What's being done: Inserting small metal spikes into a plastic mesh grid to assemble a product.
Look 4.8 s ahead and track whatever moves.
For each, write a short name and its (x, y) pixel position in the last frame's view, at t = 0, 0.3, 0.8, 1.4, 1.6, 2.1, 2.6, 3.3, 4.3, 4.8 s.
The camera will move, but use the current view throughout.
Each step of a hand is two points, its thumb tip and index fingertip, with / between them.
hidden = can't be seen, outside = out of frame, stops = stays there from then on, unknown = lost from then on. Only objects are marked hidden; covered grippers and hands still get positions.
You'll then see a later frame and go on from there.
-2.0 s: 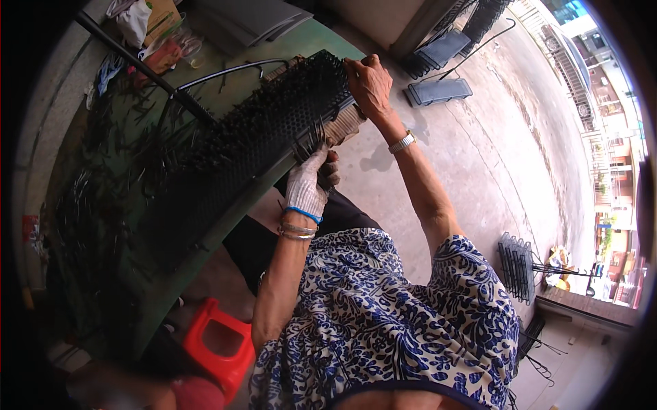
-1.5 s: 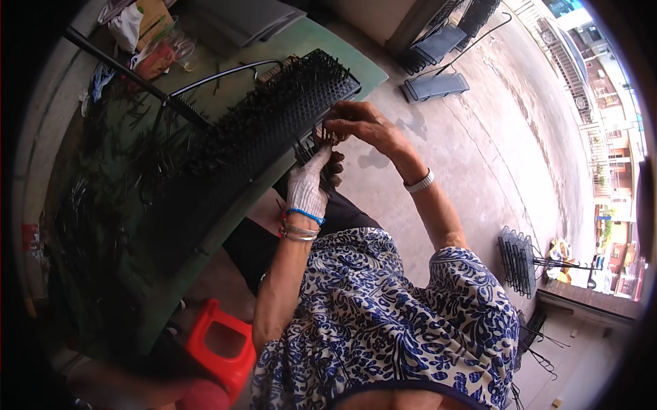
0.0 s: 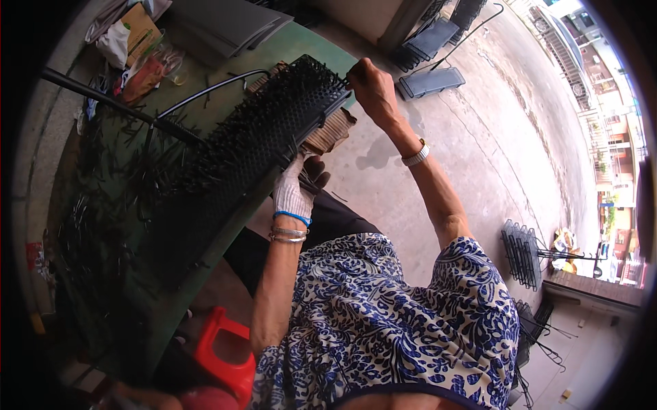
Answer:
bunch of thin black spikes: (306, 174) (308, 174) (307, 162) (310, 153) (308, 152) (305, 171) (301, 162) (299, 151) stops
left hand: (297, 153)/(305, 151) (301, 151)/(309, 150) (307, 150)/(313, 150) (322, 150)/(323, 150) (320, 149)/(321, 149) (297, 151)/(306, 147) (299, 152)/(307, 151) (311, 147)/(315, 151) stops
right hand: (351, 73)/(357, 72) (342, 77)/(348, 76) (347, 71)/(350, 72) (323, 128)/(323, 131) (330, 119)/(329, 121) (339, 64)/(342, 64) (332, 70)/(331, 68) (318, 69)/(317, 63) (325, 72)/(332, 70) (326, 73)/(331, 73)

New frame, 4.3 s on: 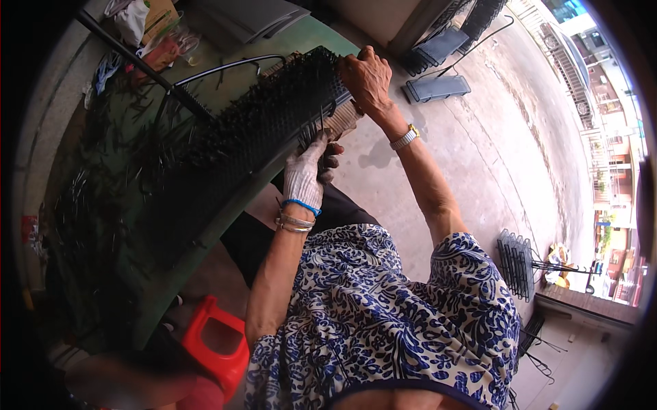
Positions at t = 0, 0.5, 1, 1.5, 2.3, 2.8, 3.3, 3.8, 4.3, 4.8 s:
bunch of thin black spikes: (312, 134) (310, 135) (308, 136) (312, 136) (310, 157) (308, 157) (309, 137) (312, 134) stops
thin black spike: hidden hidden hidden (325, 129) (352, 80) (352, 67) (346, 63) hidden hidden hidden
left hand: (324, 133)/(328, 136) (321, 133)/(326, 136) (322, 134)/(328, 136) (327, 130)/(330, 131) (309, 131)/(319, 132) (306, 136)/(313, 133) (315, 136)/(320, 139) (323, 135)/(327, 135) stops
right hand: (339, 64)/(346, 64) (340, 65)/(344, 66) (330, 75)/(334, 67) (327, 117)/(337, 121) (369, 68)/(366, 70) (362, 57)/(362, 58) (356, 56)/(353, 57) (342, 61)/(344, 59) stops

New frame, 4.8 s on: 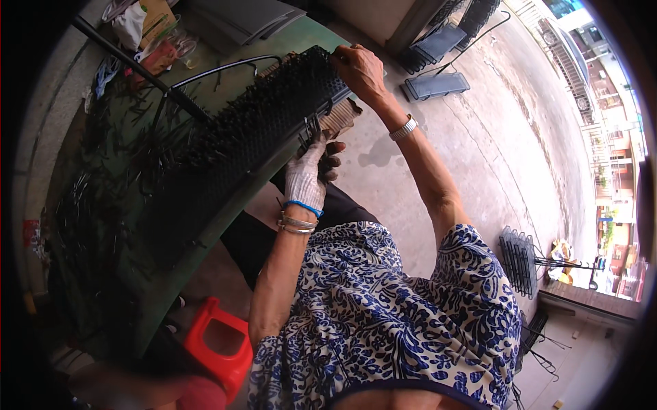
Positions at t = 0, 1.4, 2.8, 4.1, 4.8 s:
bunch of thin black spikes: (311, 132) (312, 135) (322, 136) (306, 147) (313, 135)
thin black spike: hidden hidden (334, 127) (351, 68) (347, 72)
left hand: (321, 133)/(326, 134) (322, 134)/(327, 136) (333, 136)/(335, 138) (302, 141)/(309, 141) (312, 137)/(320, 137)
right hand: (334, 58)/(337, 56) (328, 113)/(323, 115) (347, 107)/(341, 108) (364, 62)/(360, 59) (353, 70)/(351, 66)

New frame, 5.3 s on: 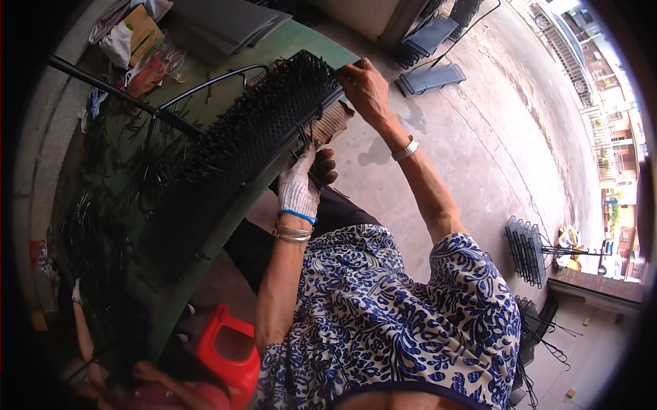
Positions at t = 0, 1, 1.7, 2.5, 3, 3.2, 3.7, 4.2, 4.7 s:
bunch of thin black spikes: (307, 139) (311, 148) (309, 144) (307, 169) (303, 162) (302, 159) (299, 150) (297, 145) (304, 143)
thin black spike: hidden hidden (316, 129) (330, 67) (332, 67) (333, 67) (329, 65) hidden hidden
left hand: (310, 144)/(316, 145) (319, 143)/(322, 141) (319, 142)/(323, 136) (292, 142)/(305, 139) (294, 141)/(304, 139) (295, 141)/(307, 140) (298, 144)/(313, 142) (302, 145)/(312, 143) (310, 144)/(320, 144)
right hand: (339, 75)/(338, 70) (319, 122)/(320, 128) (324, 114)/(323, 116) (338, 58)/(337, 56) (341, 60)/(341, 59) (341, 60)/(342, 58) (337, 61)/(337, 59) (332, 66)/(329, 60) (320, 71)/(319, 65)

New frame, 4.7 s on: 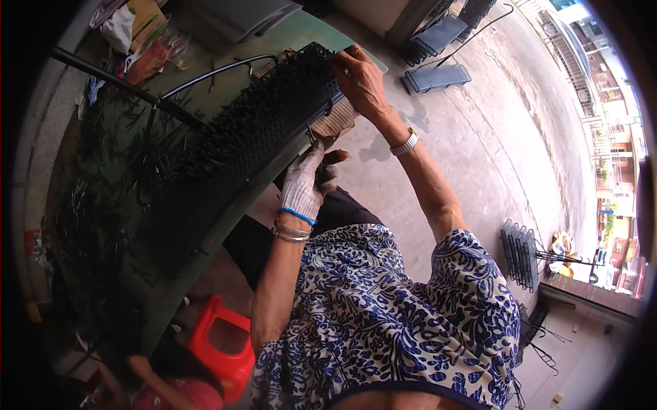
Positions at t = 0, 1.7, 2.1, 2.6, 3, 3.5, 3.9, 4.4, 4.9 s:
bunch of thin black spikes: (312, 139) (330, 141) (335, 140) (338, 141) (334, 139) hidden hidden hidden hidden
left hand: (318, 141)/(328, 140) (336, 147)/(347, 147) (342, 145)/(352, 146) (346, 147)/(354, 148) (343, 147)/(351, 146) (340, 150)/(350, 153) (325, 159)/(337, 159) (257, 190)/(280, 183) (127, 265)/(130, 258)
right hand: (333, 66)/(332, 59) (351, 65)/(354, 63) (343, 66)/(343, 62) (341, 62)/(341, 58) (345, 103)/(344, 97) (375, 67)/(373, 65) (356, 73)/(356, 68) (336, 89)/(332, 78) (164, 210)/(160, 206)

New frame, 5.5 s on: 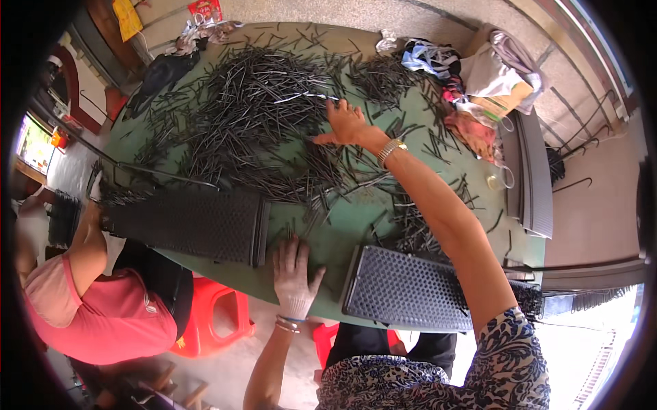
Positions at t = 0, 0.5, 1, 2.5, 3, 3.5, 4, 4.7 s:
handful of thin black spikes: hidden (316, 87) (326, 118) (371, 178) (343, 163) (341, 188) (310, 172) (295, 167)
left hand: (321, 267)/(303, 244) (322, 274)/(302, 247) (315, 268)/(296, 242) (357, 149)/(370, 158) (356, 160)/(360, 166) (356, 198)/(336, 180) (324, 165)/(323, 166) (322, 177)/(307, 166)
right hand: (314, 144)/(329, 100) (293, 123)/(306, 84) (318, 137)/(320, 119) (381, 195)/(384, 168) (379, 162)/(384, 163) (344, 178)/(344, 161) (328, 196)/(338, 166) (377, 199)/(371, 173)

